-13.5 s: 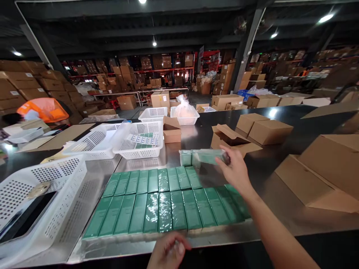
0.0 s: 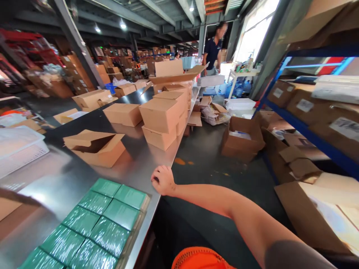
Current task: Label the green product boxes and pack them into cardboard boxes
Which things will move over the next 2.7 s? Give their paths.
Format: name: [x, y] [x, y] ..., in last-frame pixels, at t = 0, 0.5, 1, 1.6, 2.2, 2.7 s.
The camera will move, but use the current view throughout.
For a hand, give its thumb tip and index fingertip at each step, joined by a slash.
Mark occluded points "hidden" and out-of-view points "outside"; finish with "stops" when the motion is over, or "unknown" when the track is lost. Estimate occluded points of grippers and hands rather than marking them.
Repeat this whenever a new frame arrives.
right hand: [153, 181]/[152, 181] [152, 179]/[150, 179] [153, 186]/[150, 183] [149, 201]/[148, 189] [155, 204]/[148, 189] [150, 202]/[147, 188]

